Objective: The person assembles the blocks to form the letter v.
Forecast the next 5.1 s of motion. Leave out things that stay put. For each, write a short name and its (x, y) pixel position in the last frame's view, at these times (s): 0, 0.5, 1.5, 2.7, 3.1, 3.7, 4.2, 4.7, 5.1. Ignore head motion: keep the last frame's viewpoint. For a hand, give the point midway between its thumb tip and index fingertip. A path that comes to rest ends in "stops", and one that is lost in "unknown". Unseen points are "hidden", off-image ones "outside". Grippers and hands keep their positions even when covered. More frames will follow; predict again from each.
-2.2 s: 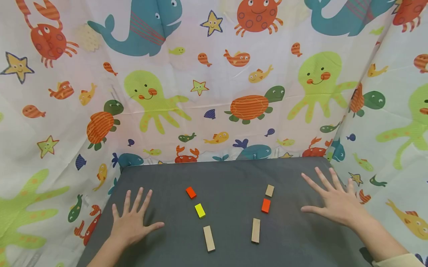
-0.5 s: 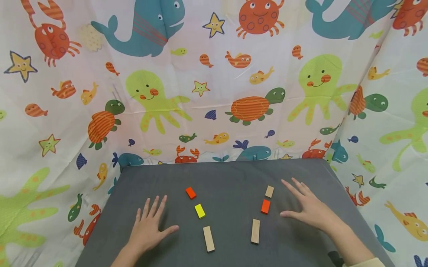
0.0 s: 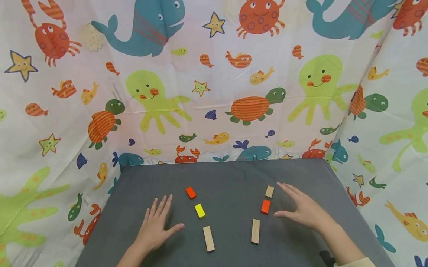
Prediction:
long natural wooden block: (209, 239) (209, 239) (209, 239) (209, 239) (209, 238) (214, 234) (222, 230) (226, 229) (226, 228)
right hand: (276, 198) (271, 199) (259, 207) (249, 217) (249, 221) (250, 225) (249, 228) stops

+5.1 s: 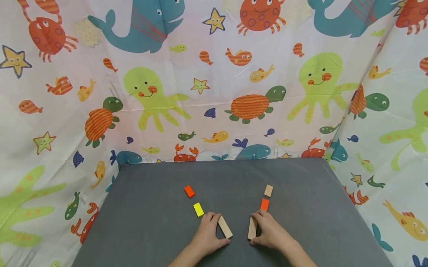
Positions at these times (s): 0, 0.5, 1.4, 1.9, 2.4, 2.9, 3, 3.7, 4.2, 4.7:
long natural wooden block: (252, 228) (243, 222) (239, 222) stops
right hand: (251, 228) (243, 221) (238, 220) (243, 210) (252, 202) (260, 201) (262, 201) (268, 206) (265, 205) (264, 205)

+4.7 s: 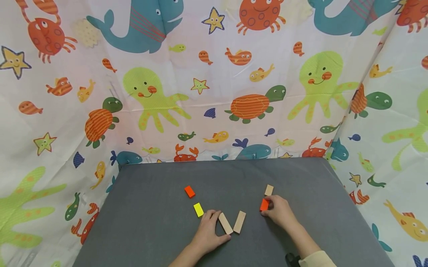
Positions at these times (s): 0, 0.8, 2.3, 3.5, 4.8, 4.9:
small orange-red block: (265, 205) (256, 202) (245, 204) stops
right hand: (264, 205) (256, 202) (246, 203) (251, 198) (269, 192) (269, 190)

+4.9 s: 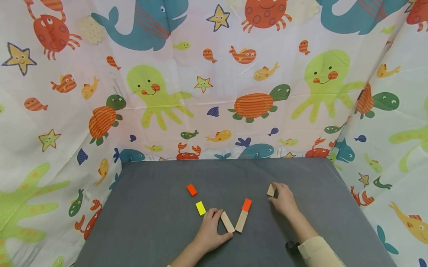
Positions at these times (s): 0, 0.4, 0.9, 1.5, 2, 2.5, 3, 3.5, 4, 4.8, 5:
short natural wooden block: (272, 190) (270, 191) (267, 190) (256, 191) (252, 192) stops
right hand: (271, 190) (271, 190) (268, 190) (257, 191) (253, 192) (253, 192) (252, 191) (250, 191) (249, 198) stops

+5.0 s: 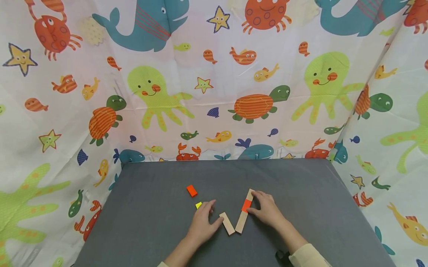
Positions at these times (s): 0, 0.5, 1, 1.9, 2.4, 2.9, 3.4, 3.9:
small yellow block: (199, 205) (199, 205) (202, 209) (203, 208) (205, 205) (210, 203) (215, 204) (216, 206)
left hand: (221, 208) (206, 204) (204, 207) (206, 208) (208, 206) (213, 204) (218, 204) (219, 206)

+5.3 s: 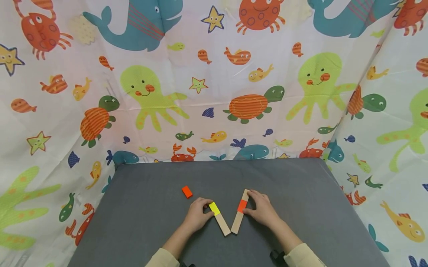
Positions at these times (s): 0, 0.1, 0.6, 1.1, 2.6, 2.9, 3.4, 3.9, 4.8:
small orange-red block: (187, 192) (187, 192) (187, 192) (188, 193) (189, 193) (189, 191) (195, 189) (202, 192) hidden
left hand: (216, 206) (216, 206) (208, 200) (194, 189) (191, 192) (191, 190) (197, 189) (203, 192) unknown

